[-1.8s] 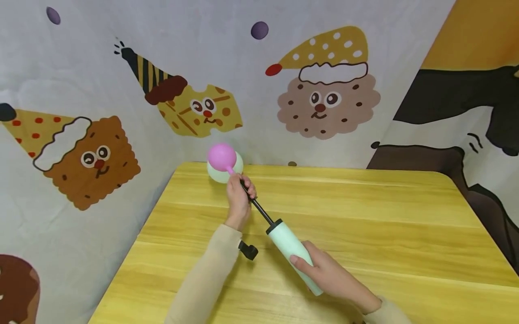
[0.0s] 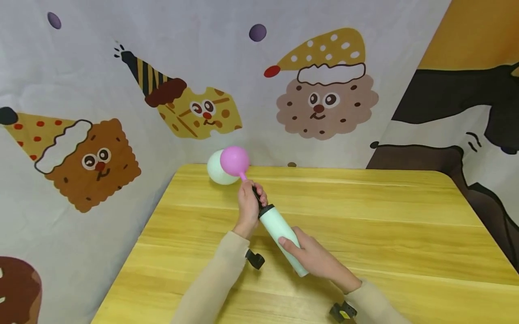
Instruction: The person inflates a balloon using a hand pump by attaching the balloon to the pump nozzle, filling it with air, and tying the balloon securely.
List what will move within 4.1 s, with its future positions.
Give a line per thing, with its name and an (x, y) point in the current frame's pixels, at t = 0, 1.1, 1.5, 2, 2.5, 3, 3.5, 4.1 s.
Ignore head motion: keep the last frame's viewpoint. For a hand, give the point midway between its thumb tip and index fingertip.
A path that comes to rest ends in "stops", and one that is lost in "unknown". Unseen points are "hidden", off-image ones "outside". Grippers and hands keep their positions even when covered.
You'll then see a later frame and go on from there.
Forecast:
pink balloon: (234, 161) (236, 162) (220, 155) (205, 153) (229, 160) (193, 156) (204, 156) (224, 162)
mint green hand pump: (279, 230) (280, 231) (282, 238) (285, 240) (280, 227) (290, 241) (288, 237) (278, 228)
left hand: (254, 183) (256, 185) (240, 177) (232, 174) (250, 183) (220, 174) (232, 175) (246, 183)
right hand: (283, 238) (286, 238) (290, 246) (291, 253) (285, 241) (298, 255) (294, 252) (283, 243)

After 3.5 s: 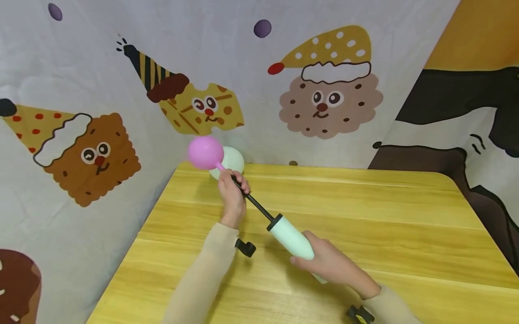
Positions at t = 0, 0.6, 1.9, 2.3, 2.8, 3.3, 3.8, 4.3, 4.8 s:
pink balloon: (205, 153) (225, 160) (221, 156) (202, 153) (221, 158) (215, 155) (207, 152) (229, 158) (201, 153)
mint green hand pump: (289, 237) (279, 227) (278, 228) (290, 241) (284, 230) (286, 235) (294, 242) (281, 228) (292, 244)
left hand: (233, 173) (247, 181) (242, 179) (228, 175) (248, 181) (241, 178) (232, 176) (253, 185) (230, 177)
right hand: (295, 252) (284, 243) (285, 244) (298, 255) (289, 245) (293, 248) (300, 258) (285, 241) (299, 257)

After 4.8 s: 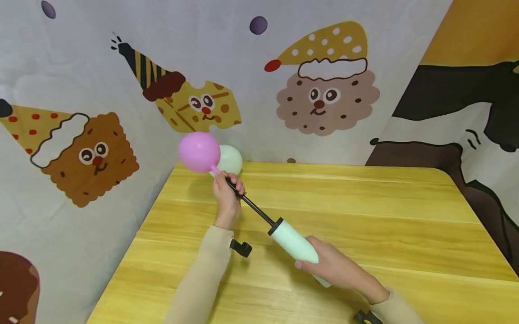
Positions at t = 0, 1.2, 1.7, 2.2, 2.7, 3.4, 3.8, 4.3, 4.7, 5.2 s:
pink balloon: (199, 152) (218, 155) (201, 155) (217, 157) (215, 157) (205, 158) (223, 160) (200, 156) (201, 156) (225, 160)
mint green hand pump: (290, 241) (278, 228) (289, 243) (283, 233) (280, 231) (290, 242) (281, 227) (288, 239) (292, 241) (279, 227)
left hand: (228, 175) (241, 179) (226, 177) (242, 181) (238, 181) (231, 178) (249, 183) (228, 177) (229, 178) (249, 185)
right hand: (298, 254) (285, 243) (297, 257) (288, 247) (287, 246) (297, 255) (285, 239) (297, 251) (298, 254) (284, 241)

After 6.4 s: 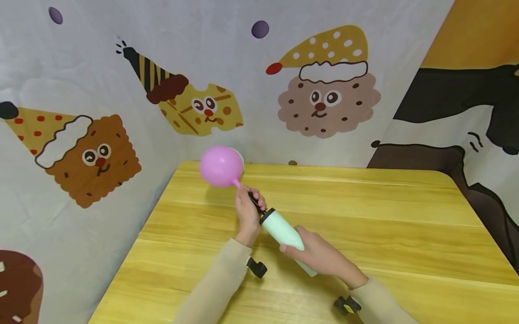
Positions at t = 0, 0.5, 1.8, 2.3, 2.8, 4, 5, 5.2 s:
pink balloon: (221, 167) (205, 160) (222, 163) (192, 166) (214, 160) (199, 165) (226, 165) (228, 165)
mint green hand pump: (281, 232) (284, 236) (279, 233) (297, 251) (281, 237) (290, 245) (281, 231) (283, 231)
left hand: (248, 188) (233, 181) (245, 186) (222, 184) (240, 186) (229, 183) (252, 187) (252, 187)
right hand: (286, 245) (291, 249) (286, 245) (306, 264) (287, 249) (296, 254) (287, 243) (289, 244)

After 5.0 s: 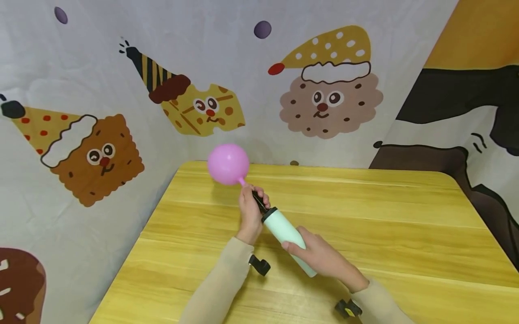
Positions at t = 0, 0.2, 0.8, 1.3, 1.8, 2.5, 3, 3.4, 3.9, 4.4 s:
pink balloon: (228, 165) (230, 165) (221, 157) (228, 157) (255, 163) (265, 171) (270, 173) (277, 174) (294, 179) (299, 182)
mint green hand pump: (283, 231) (285, 231) (298, 247) (328, 239) (361, 222) (372, 213) (370, 213) stops
left hand: (254, 187) (254, 187) (242, 182) (249, 187) (262, 196) (274, 204) (279, 205) (285, 207) (298, 213) (303, 217)
right hand: (288, 243) (291, 243) (305, 255) (335, 246) (369, 232) (381, 222) (377, 218) (346, 210) (305, 206) (296, 207)

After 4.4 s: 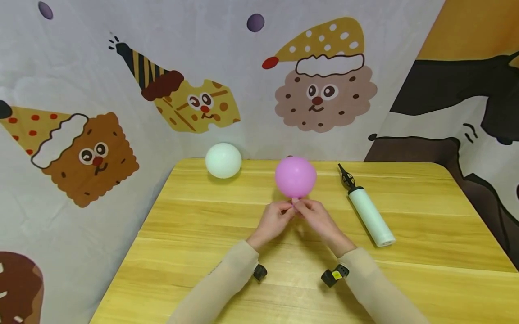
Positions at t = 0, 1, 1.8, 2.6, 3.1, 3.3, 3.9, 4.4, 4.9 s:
pink balloon: (295, 177) (303, 162) (275, 192) (249, 199) (254, 204) (256, 199) (264, 201) (252, 198) (242, 187)
left hand: (300, 212) (299, 217) (298, 210) (271, 204) (279, 210) (280, 207) (291, 218) (276, 206) (268, 195)
right hand: (293, 202) (302, 194) (298, 215) (300, 221) (291, 221) (291, 219) (295, 219) (305, 222) (319, 223)

